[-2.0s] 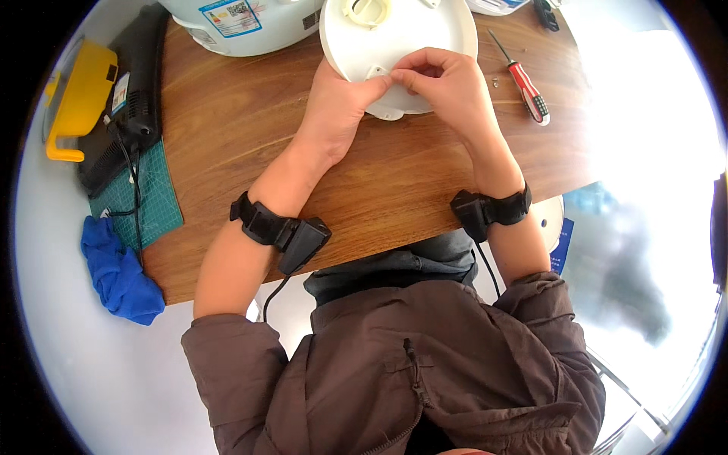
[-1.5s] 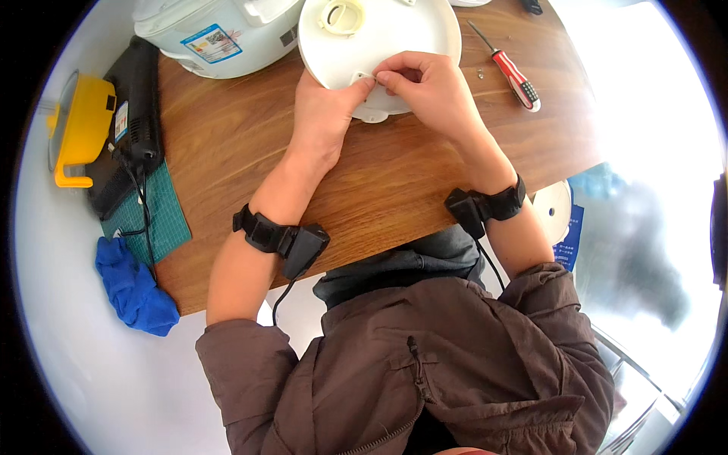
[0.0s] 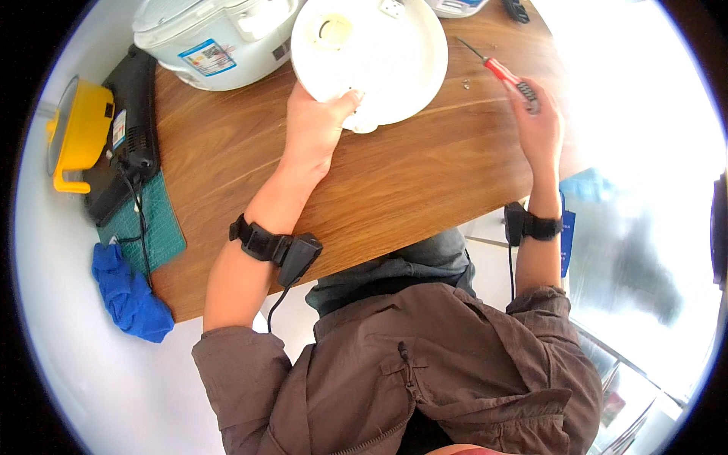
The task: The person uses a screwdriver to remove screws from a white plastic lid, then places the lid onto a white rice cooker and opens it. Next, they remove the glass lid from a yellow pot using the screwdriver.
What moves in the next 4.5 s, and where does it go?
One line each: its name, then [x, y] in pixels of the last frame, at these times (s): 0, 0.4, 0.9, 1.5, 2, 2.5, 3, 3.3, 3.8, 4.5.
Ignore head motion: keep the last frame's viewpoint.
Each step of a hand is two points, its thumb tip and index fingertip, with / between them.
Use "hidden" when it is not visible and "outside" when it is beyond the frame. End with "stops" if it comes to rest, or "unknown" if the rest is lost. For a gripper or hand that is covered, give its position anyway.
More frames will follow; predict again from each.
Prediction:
stars-and-stripes screwdriver: [502, 73] [470, 105] [443, 109] [431, 115] [413, 106] [419, 94] [417, 97] [416, 95] [419, 91] [425, 93]
small metal screw: [363, 93] [362, 93] [361, 93] [357, 94] [347, 95] stops
right hand: [514, 92]/[526, 80] [511, 121]/[523, 103] [473, 127]/[484, 104] [468, 146]/[456, 116] [450, 132]/[438, 94] [442, 122]/[439, 63] [452, 113]/[435, 62] [442, 106]/[444, 49] [453, 97]/[445, 45] [452, 98]/[454, 40]

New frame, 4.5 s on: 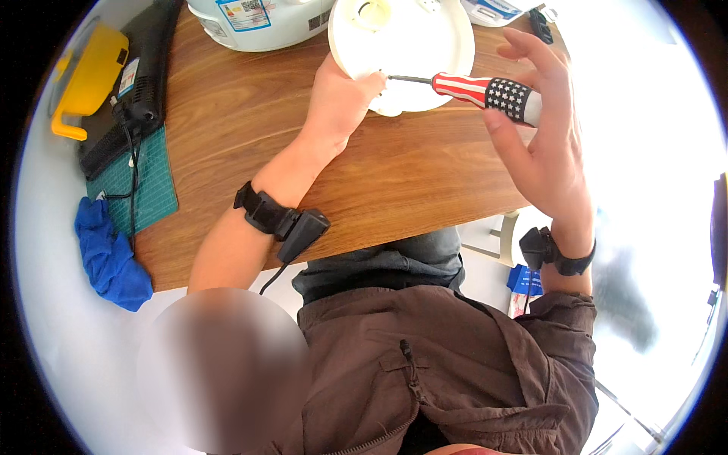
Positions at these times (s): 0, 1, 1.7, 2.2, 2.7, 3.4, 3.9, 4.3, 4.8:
stars-and-stripes screwdriver: [462, 88] [573, 102] [502, 82] [498, 82] [509, 71] [460, 21] [447, 26] [446, 27] [443, 45]
right hand: [487, 97]/[502, 43] [575, 129]/[557, 110] [489, 86]/[497, 84] [485, 85]/[493, 84] [488, 65]/[497, 68] [448, 20]/[458, 16] [441, 25]/[446, 19] [438, 28]/[444, 20] [439, 46]/[436, 23]

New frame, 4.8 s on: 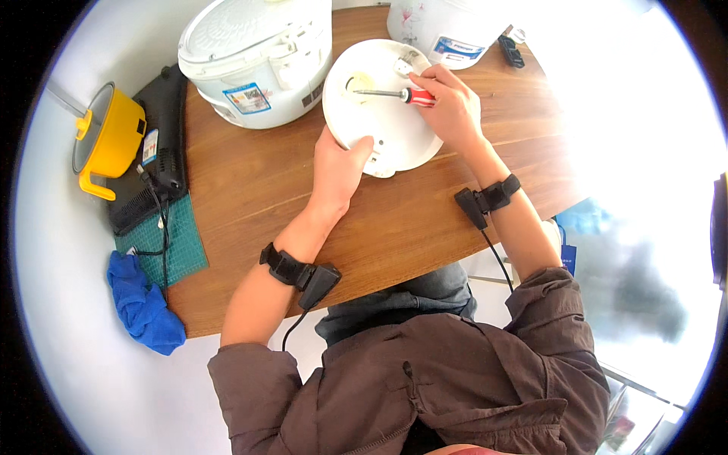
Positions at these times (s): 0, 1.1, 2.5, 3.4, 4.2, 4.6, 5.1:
round white plastic lid: [387, 107] [385, 109] [386, 112] [382, 122] [384, 121] [382, 130] [374, 152]
stars-and-stripes screwdriver: [421, 98] [419, 105] [420, 110] [418, 119] [411, 120] [410, 125] [409, 145]
small metal screw: [381, 142] [378, 144] [379, 145] [370, 156] [368, 163] [367, 167] [379, 194]
left hand: [371, 138]/[363, 117] [368, 140]/[360, 118] [367, 140]/[361, 118] [347, 138]/[330, 118] [397, 70]/[398, 51] [384, 95]/[374, 78] [380, 108]/[368, 101]
right hand: [418, 99]/[412, 78] [427, 103]/[411, 81] [423, 110]/[412, 84] [429, 119]/[413, 94] [425, 117]/[411, 92] [422, 118]/[407, 96] [417, 133]/[394, 112]

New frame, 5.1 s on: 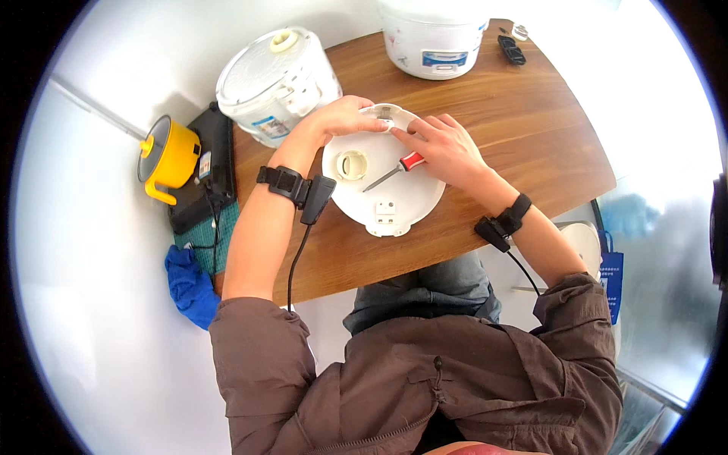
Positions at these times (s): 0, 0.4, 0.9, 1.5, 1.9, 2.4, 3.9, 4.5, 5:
round white plastic lid: [384, 168] [379, 177] [370, 179] [361, 180] [358, 181] [353, 181] [345, 167] [345, 175] [340, 168]
stars-and-stripes screwdriver: [413, 160] [410, 169] [405, 169] [398, 176] [396, 177] [391, 178] [397, 195] [396, 209] [388, 219]
small metal screw: [390, 205] [392, 213] [384, 214] [375, 215] [372, 216] [368, 216] [365, 199] [363, 202] hidden
left hand: [387, 129]/[381, 122] [380, 135]/[374, 128] [372, 138]/[366, 129] [366, 139]/[362, 132] [364, 141]/[360, 133] [359, 142]/[356, 134] [327, 143]/[314, 119] [327, 152]/[309, 125] [321, 153]/[302, 127]
right hand: [421, 150]/[397, 133] [420, 156]/[387, 139] [412, 167]/[376, 139] [409, 169]/[371, 139] [405, 173]/[369, 140] [399, 173]/[364, 141] [416, 211]/[413, 207] [409, 235]/[414, 227] [401, 249]/[409, 235]

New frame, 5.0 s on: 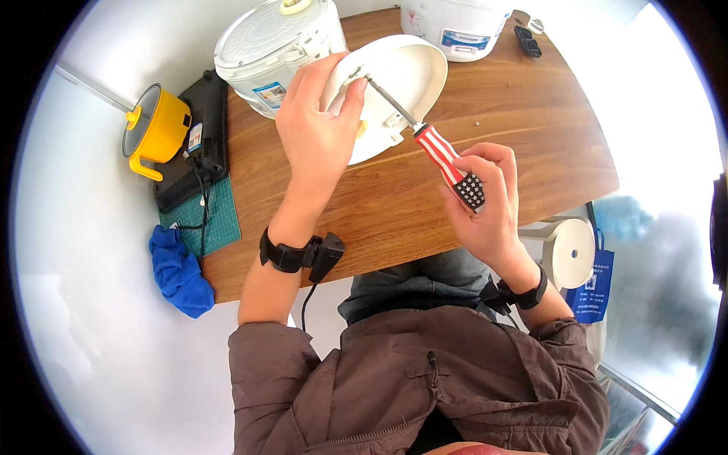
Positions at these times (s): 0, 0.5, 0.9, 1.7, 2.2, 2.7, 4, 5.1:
round white plastic lid: [381, 97] [396, 96] [403, 95] [403, 92] [406, 92] [418, 84] [421, 86] [436, 88]
stars-and-stripes screwdriver: [433, 146] [451, 148] [457, 146] [464, 134] [467, 132] [471, 142] [478, 145] [492, 154]
small metal screw: [367, 76] [380, 79] [386, 77] [382, 77] [387, 78] [398, 81] [415, 83] [437, 81]
left hand: [362, 82]/[343, 57] [373, 85]/[357, 62] [377, 85]/[363, 62] [375, 85]/[363, 62] [378, 86]/[367, 62] [391, 87]/[383, 61] [389, 94]/[390, 63] [404, 92]/[394, 59]
right hand: [447, 182]/[459, 156] [454, 183]/[479, 154] [465, 184]/[488, 159] [495, 162]/[511, 131] [504, 152]/[510, 134] [477, 165]/[491, 143] [481, 162]/[495, 132] [491, 174]/[500, 138]

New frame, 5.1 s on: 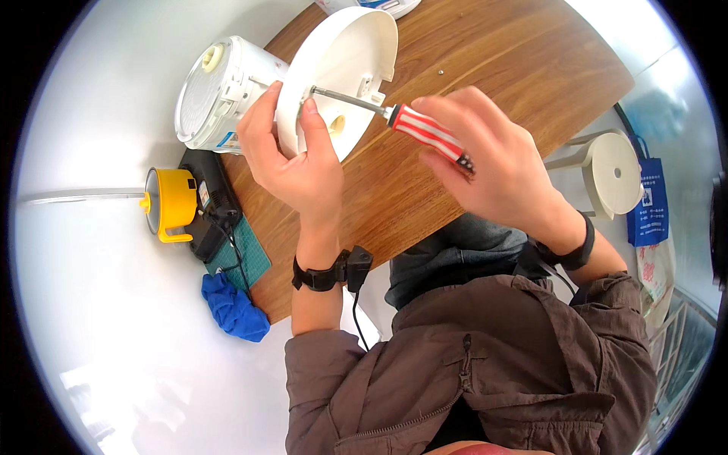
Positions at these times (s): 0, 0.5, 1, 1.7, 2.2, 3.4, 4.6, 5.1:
round white plastic lid: [338, 83] [342, 80] [347, 80] [334, 90] [368, 124] [357, 104] [327, 108] [327, 108]
stars-and-stripes screwdriver: [419, 127] [418, 123] [417, 138] [427, 149] [461, 77] [458, 55] [419, 110] [402, 124]
small metal screw: hidden hidden hidden hidden [414, 150] [387, 128] [357, 125] [357, 125]
small metal screw: [313, 89] [317, 85] [309, 93] [299, 102] [327, 96] [338, 69] [311, 78] [311, 78]
small metal screw: [440, 72] [440, 72] [440, 72] [440, 72] hidden hidden [393, 127] [381, 141]
left hand: [310, 106]/[277, 87] [312, 103]/[282, 83] [319, 106]/[299, 83] [291, 118]/[265, 106] [307, 106]/[299, 89] [328, 132]/[324, 115] [355, 138]/[342, 128] [371, 146]/[361, 138]
right hand: [426, 152]/[422, 104] [421, 139]/[419, 110] [424, 129]/[407, 152] [421, 156]/[425, 158] [432, 96]/[442, 82] [450, 62]/[462, 56] [389, 120]/[400, 113] [380, 129]/[383, 122]

